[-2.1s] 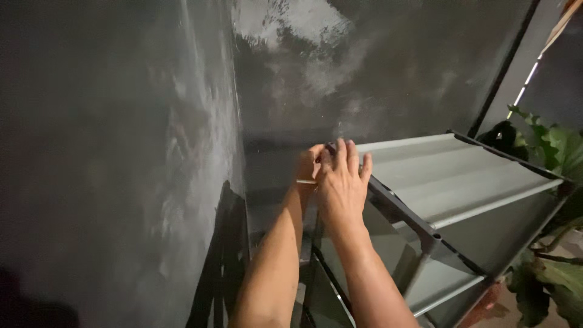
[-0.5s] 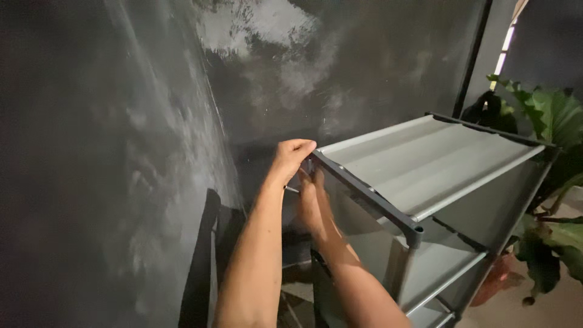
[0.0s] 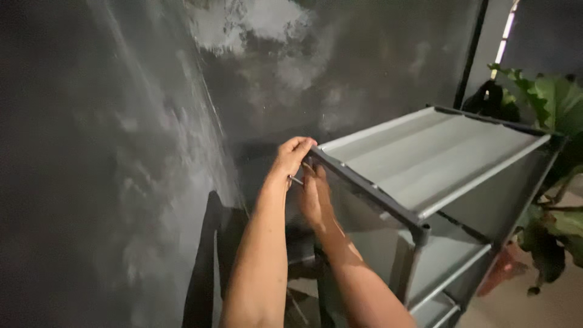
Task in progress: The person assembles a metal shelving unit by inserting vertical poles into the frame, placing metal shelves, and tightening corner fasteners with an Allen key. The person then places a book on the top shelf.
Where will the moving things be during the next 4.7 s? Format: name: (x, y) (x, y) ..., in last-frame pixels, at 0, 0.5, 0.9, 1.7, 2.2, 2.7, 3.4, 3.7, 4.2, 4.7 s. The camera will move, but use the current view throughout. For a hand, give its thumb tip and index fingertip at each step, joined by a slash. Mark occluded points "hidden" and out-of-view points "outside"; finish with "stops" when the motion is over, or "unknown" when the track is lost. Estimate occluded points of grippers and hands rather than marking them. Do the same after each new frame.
silver Allen key: (298, 181) (303, 184) (305, 183) (302, 185) (305, 183) (304, 181) (310, 187) (310, 186) (287, 173) (298, 167)
left hand: (311, 140)/(316, 144) (309, 159)/(313, 155) (310, 158)/(313, 153) (310, 139)/(317, 146) (311, 143)/(317, 152) (310, 139)/(317, 149) (312, 158)/(313, 148) (309, 156)/(308, 146) (305, 157)/(309, 153) (305, 152)/(311, 154)
right hand: (308, 182)/(303, 162) (310, 184)/(305, 163) (311, 184)/(307, 166) (313, 188)/(304, 162) (309, 186)/(304, 165) (310, 184)/(303, 166) (319, 190)/(309, 169) (318, 186)/(309, 165) (307, 166)/(302, 142) (317, 160)/(313, 148)

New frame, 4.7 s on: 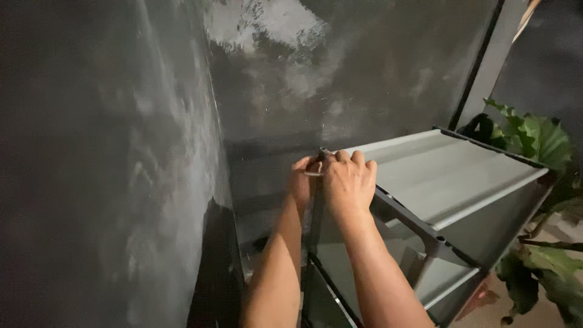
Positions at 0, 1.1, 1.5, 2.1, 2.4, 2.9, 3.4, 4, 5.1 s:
silver Allen key: (315, 174) (370, 206) (391, 270) (394, 266) (387, 276) (389, 283) (559, 251) outside outside
left hand: (318, 160)/(323, 162) (284, 173)/(282, 157) (295, 188)/(295, 177) (287, 155)/(287, 154) (298, 150)/(295, 152) (297, 144)/(294, 149) (524, 181)/(520, 172) (544, 222)/(558, 189) outside/(573, 226)
right hand: (334, 169)/(331, 157) (388, 209)/(379, 164) (401, 249)/(396, 213) (397, 246)/(385, 227) (387, 249)/(379, 233) (384, 244)/(379, 221) (563, 244)/(576, 210) (582, 220)/outside outside

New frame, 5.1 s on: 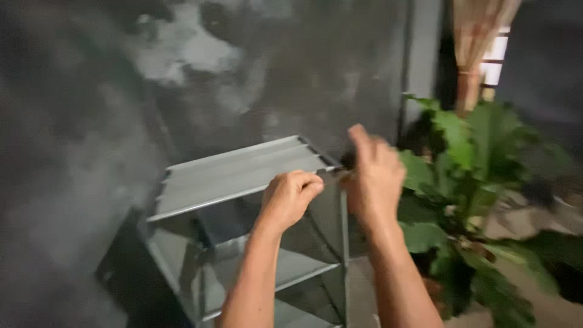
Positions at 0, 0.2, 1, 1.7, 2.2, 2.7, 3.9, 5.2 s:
silver Allen key: (332, 173) (249, 155) (148, 167) (141, 178) (139, 180) (144, 181) (148, 179) (349, 128)
left hand: (319, 186)/(318, 184) (243, 179)/(242, 175) (144, 213)/(132, 200) (144, 211)/(137, 197) (147, 214)/(134, 194) (157, 215)/(138, 202) (161, 218)/(154, 211) (320, 175)/(313, 160)
right hand: (346, 175)/(357, 131) (297, 161)/(311, 146) (139, 175)/(139, 178) (130, 187)/(144, 188) (131, 189)/(145, 189) (132, 186)/(145, 194) (135, 189)/(148, 190) (334, 136)/(342, 148)

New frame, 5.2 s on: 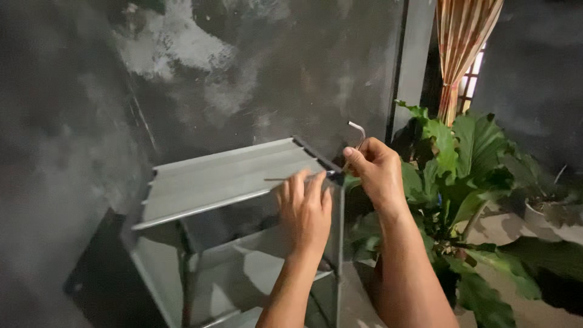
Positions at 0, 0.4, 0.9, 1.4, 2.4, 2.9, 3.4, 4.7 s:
silver Allen key: (361, 138) (367, 139) (361, 141) (370, 134) (310, 110) (301, 111) (295, 111) (271, 99)
left hand: (331, 189)/(323, 173) (354, 181)/(343, 161) (355, 175)/(346, 160) (355, 174)/(341, 161) (299, 132)/(289, 125) (297, 139)/(281, 131) (299, 142)/(286, 135) (209, 119)/(203, 100)
right hand: (344, 147)/(353, 159) (351, 150)/(356, 158) (348, 154)/(356, 158) (355, 142)/(356, 150) (303, 113)/(303, 115) (294, 115)/(296, 119) (291, 119)/(292, 119) (308, 134)/(306, 132)

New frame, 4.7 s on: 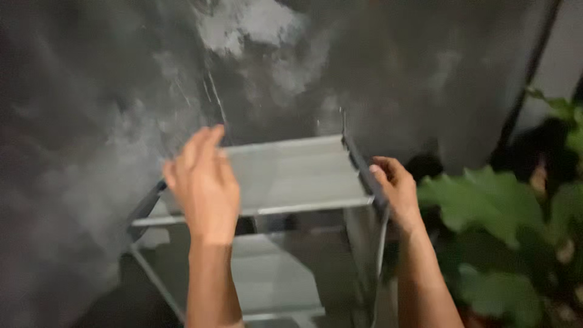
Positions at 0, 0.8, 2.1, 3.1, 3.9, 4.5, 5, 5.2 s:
gray metal shelving unit: (278, 264) (268, 302) (261, 279) (266, 244) (267, 239) (269, 243) stops
left hand: (221, 151)/(218, 126) (179, 298)/(164, 282) (178, 279)/(173, 283) (191, 246)/(184, 246) (193, 242)/(194, 243) (198, 245)/(189, 241) (201, 247)/(201, 253) (200, 246)/(196, 244)
right hand: (374, 167)/(374, 160) (361, 267)/(372, 260) (357, 244)/(361, 240) (338, 212)/(339, 206) (334, 210)/(336, 201) (334, 213)/(343, 207) (338, 209)/(341, 205) (340, 209)/(341, 208)

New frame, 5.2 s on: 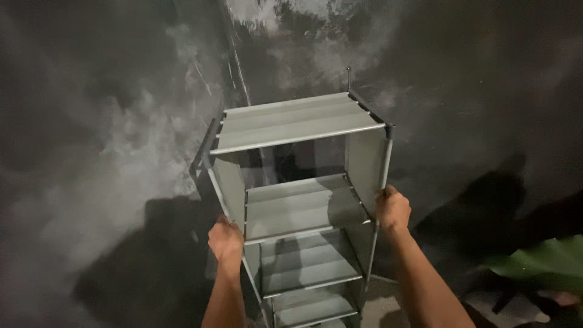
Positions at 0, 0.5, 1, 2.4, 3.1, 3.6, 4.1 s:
gray metal shelving unit: (305, 225) (306, 227) (305, 227) (299, 244) stops
left hand: (232, 223)/(228, 220) (235, 223)/(228, 219) (235, 227)/(225, 225) outside outside outside outside
right hand: (382, 194)/(382, 193) (381, 192)/(384, 190) (380, 196)/(383, 195) outside outside outside outside

